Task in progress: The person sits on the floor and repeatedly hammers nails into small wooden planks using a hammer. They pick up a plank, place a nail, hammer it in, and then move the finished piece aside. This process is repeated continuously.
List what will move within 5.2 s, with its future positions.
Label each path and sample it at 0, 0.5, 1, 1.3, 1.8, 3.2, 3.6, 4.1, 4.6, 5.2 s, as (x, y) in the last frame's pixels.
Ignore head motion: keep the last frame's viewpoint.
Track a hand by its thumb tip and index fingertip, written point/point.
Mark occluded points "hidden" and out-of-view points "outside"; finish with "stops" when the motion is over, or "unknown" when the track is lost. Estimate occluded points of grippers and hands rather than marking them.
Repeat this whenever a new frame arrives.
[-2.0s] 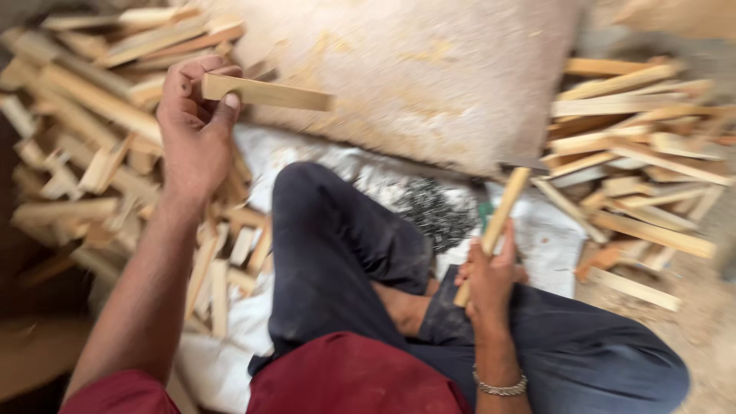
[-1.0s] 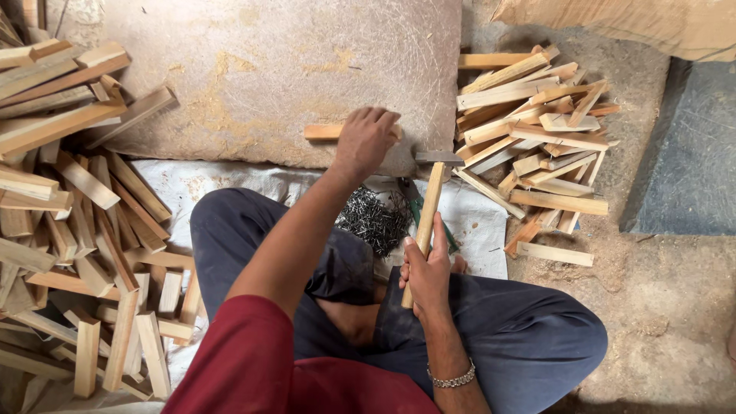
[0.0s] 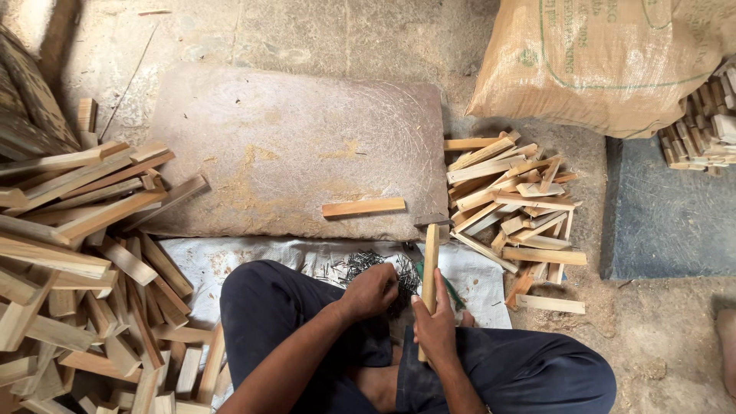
wooden-handled hammer: (430, 270) (415, 248) (458, 258) (466, 250) (461, 250) (450, 192) (433, 218) (468, 271) (468, 268) (444, 258)
short orange-toned wooden plank: (363, 207) (363, 207) (363, 207) (368, 202) (365, 206) (358, 202) (360, 202) (397, 178) (371, 207) (371, 207)
small dark nail: hidden (375, 267) (402, 207) (414, 190) (412, 194) (400, 186) hidden hidden hidden hidden
left hand: (397, 285)/(392, 279) (378, 270)/(377, 264) (404, 209)/(402, 207) (417, 188)/(419, 183) (413, 190)/(416, 190) (404, 190)/(391, 154) (394, 193)/(391, 157) (425, 181)/(427, 168) (379, 208)/(357, 202) (403, 294)/(398, 290)
right hand: (414, 298)/(437, 268) (404, 283)/(426, 252) (444, 285)/(462, 258) (456, 276)/(469, 253) (450, 277)/(466, 255) (437, 243)/(457, 217) (422, 257)/(442, 228) (452, 298)/(475, 271) (454, 296)/(476, 268) (432, 290)/(453, 257)

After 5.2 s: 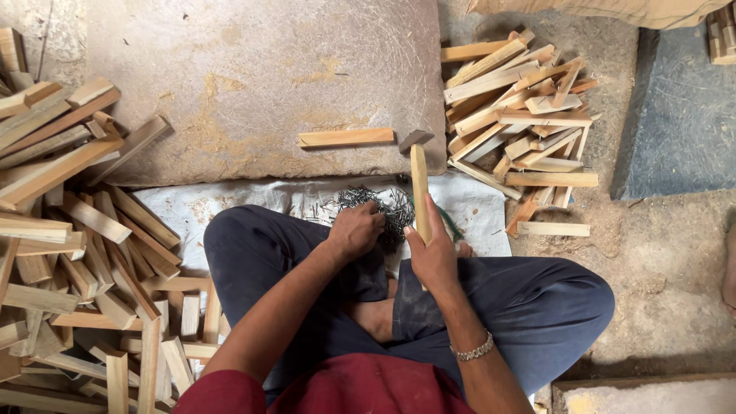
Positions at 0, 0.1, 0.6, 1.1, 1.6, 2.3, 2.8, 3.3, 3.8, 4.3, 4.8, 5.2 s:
wooden-handled hammer: (420, 193) (425, 197) (450, 200) (456, 198) (454, 187) (445, 179) (426, 144) (431, 135) (421, 170) (423, 153) (440, 206) (459, 206)
short orange-toned wooden plank: (346, 138) (346, 138) (346, 138) (346, 138) (348, 135) (350, 134) (348, 131) (350, 129) (350, 128) (350, 131) (352, 131) (411, 100)
small dark nail: hidden hidden (398, 206) (411, 165) (405, 122) (407, 120) (394, 117) (393, 116) hidden hidden hidden hidden
left hand: (382, 231)/(377, 227) (386, 230)/(382, 228) (396, 209)/(396, 206) (412, 168)/(410, 167) (408, 120)/(410, 116) (409, 121)/(409, 120) (398, 122)/(389, 84) (394, 121)/(382, 79) (381, 113)/(372, 77) (381, 123)/(377, 86) (373, 134)/(380, 103) (427, 107)/(433, 77)
right hand: (407, 227)/(430, 192) (412, 233)/(434, 199) (436, 235)/(456, 202) (442, 230)/(463, 197) (439, 219)/(460, 189) (431, 210)/(452, 179) (417, 187)/(436, 156) (420, 183)/(443, 152) (413, 211)/(428, 174) (415, 200)/(435, 165) (431, 232)/(445, 206) (449, 227)/(460, 203)

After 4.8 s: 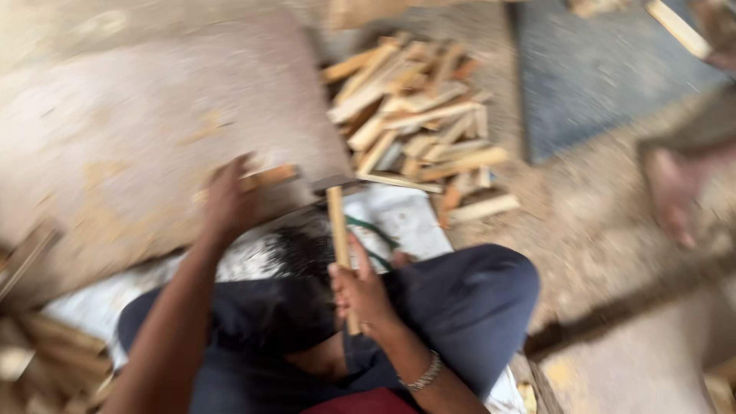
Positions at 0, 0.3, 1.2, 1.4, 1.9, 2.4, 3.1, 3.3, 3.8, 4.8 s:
wooden-handled hammer: (339, 238) (358, 233) (356, 236) (343, 243) (349, 245) (350, 236) (351, 238) (352, 238) (347, 235) (329, 235)
short orange-toned wooden plank: (251, 182) (283, 138) hidden hidden (444, 42) stops
short tan wooden plank: hidden hidden hidden hidden hidden hidden (76, 264) (125, 209) (237, 182) (235, 184)
left hand: (257, 184)/(251, 153) (293, 147)/(287, 117) (113, 352)/(126, 330) (125, 361)/(120, 366) (107, 344)/(100, 336) (116, 332)/(117, 324) (66, 265)/(75, 267) (65, 220)/(78, 219) (255, 170)/(253, 171) (299, 261)/(298, 256)
right hand: (333, 269)/(349, 235) (348, 259)/(363, 227) (354, 256)/(351, 250) (342, 263)/(339, 257) (346, 265)/(342, 258) (345, 259)/(344, 249) (346, 258)/(344, 250) (346, 260)/(345, 253) (342, 259)/(340, 247) (325, 256)/(324, 245)

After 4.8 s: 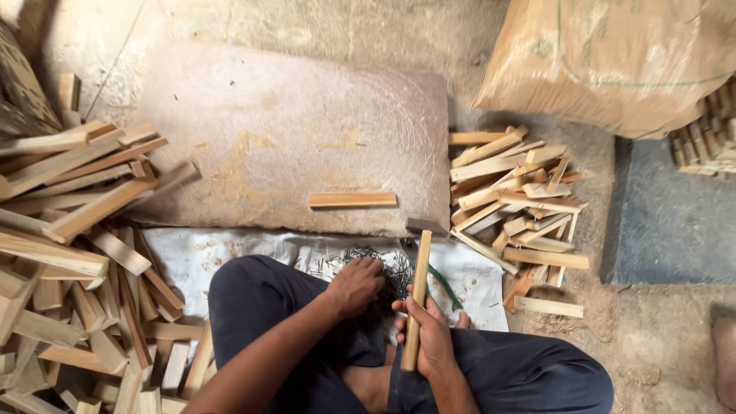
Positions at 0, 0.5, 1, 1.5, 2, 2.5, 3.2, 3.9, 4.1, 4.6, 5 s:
wooden-handled hammer: (420, 282) (412, 283) (404, 251) (425, 268) (427, 264) (426, 264) (410, 218) (445, 181) (432, 191) (419, 272) (430, 288)
short tan wooden plank: (352, 200) (352, 200) (352, 200) (352, 200) (345, 197) (345, 196) (342, 196) (347, 195) (346, 194) (349, 198) (395, 191)
small dark nail: hidden hidden (358, 256) (382, 197) (386, 189) (388, 190) (385, 191) hidden hidden hidden hidden
left hand: (374, 293)/(375, 288) (375, 290)/(370, 286) (357, 258)/(360, 251) (382, 197)/(381, 199) (387, 186)/(390, 187) (389, 188)/(390, 188) (387, 195)/(379, 160) (376, 189)/(369, 154) (372, 187)/(370, 153) (387, 201)/(393, 184) (387, 169)/(384, 159)
right hand: (411, 299)/(408, 288) (403, 301)/(402, 291) (387, 281)/(411, 258) (417, 290)/(414, 283) (425, 281)/(415, 268) (423, 278)/(427, 258) (404, 252)/(419, 220) (425, 237)/(451, 207) (411, 233)/(434, 207) (407, 297)/(428, 264) (417, 313)/(436, 279)

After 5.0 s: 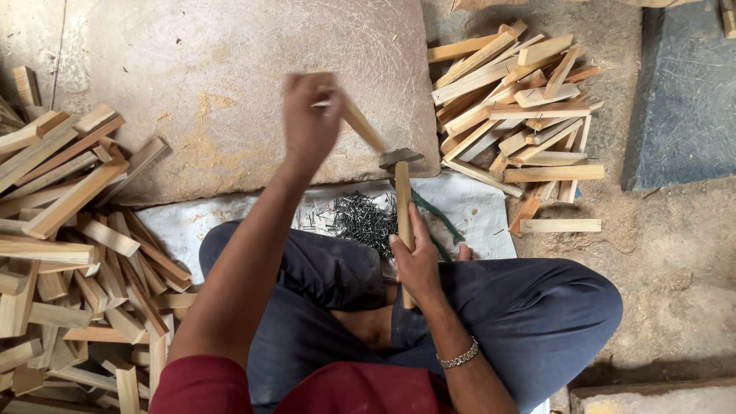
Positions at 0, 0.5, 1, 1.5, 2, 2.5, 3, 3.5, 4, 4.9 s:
wooden-handled hammer: (405, 214) (405, 210) (396, 176) (412, 206) (425, 205) (423, 196) (421, 195) (407, 145) (397, 133) (394, 146)
short tan wooden plank: (357, 120) (336, 140) stops
small dark nail: hidden hidden hidden (370, 209) (373, 161) (375, 123) (377, 124) (372, 126) (369, 123) hidden
left hand: (337, 96)/(334, 85) (343, 191)/(350, 183) (374, 233)/(367, 227) (369, 210)/(369, 207) (369, 163)/(371, 160) (376, 123)/(378, 118) (377, 122)/(378, 119) (375, 129)/(355, 94) (372, 128)/(351, 90) (354, 124)/(340, 83)
right hand: (393, 240)/(412, 205) (395, 235)/(415, 200) (386, 207)/(407, 170) (398, 235)/(422, 197) (411, 234)/(433, 198) (410, 223)/(430, 190) (407, 221)/(428, 189) (398, 193)/(417, 156) (384, 177)/(403, 140) (390, 186)/(402, 149)

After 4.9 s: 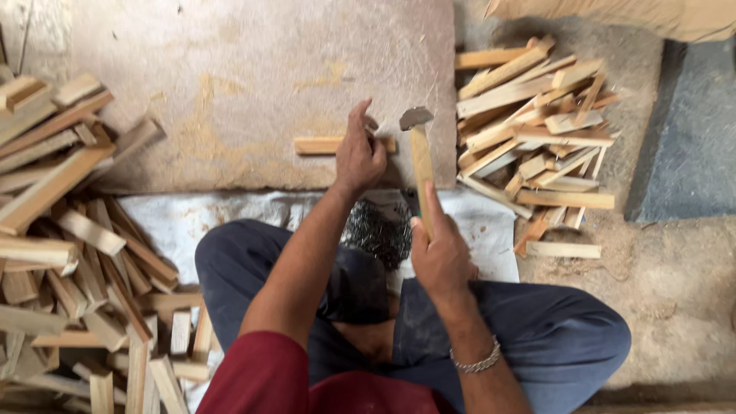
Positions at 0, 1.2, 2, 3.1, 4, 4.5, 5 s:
wooden-handled hammer: (423, 178) (431, 262) (437, 233) (432, 249) (417, 231) (415, 221) (434, 234)
short tan wooden plank: (344, 145) (574, 93) hidden (599, 72) stops
short pale wooden plank: hidden hidden hidden (362, 158) (340, 156) stops
left hand: (374, 141)/(366, 98) (580, 132)/(622, 81) (187, 254)/(181, 245) (323, 166)/(329, 163) (377, 249)/(376, 244) (386, 258)/(385, 252) (376, 236)/(377, 228)
right hand: (414, 220)/(432, 183) (426, 265)/(440, 234) (431, 247)/(447, 216) (427, 264)/(442, 232) (401, 256)/(429, 221) (402, 256)/(425, 216) (418, 267)/(445, 228)

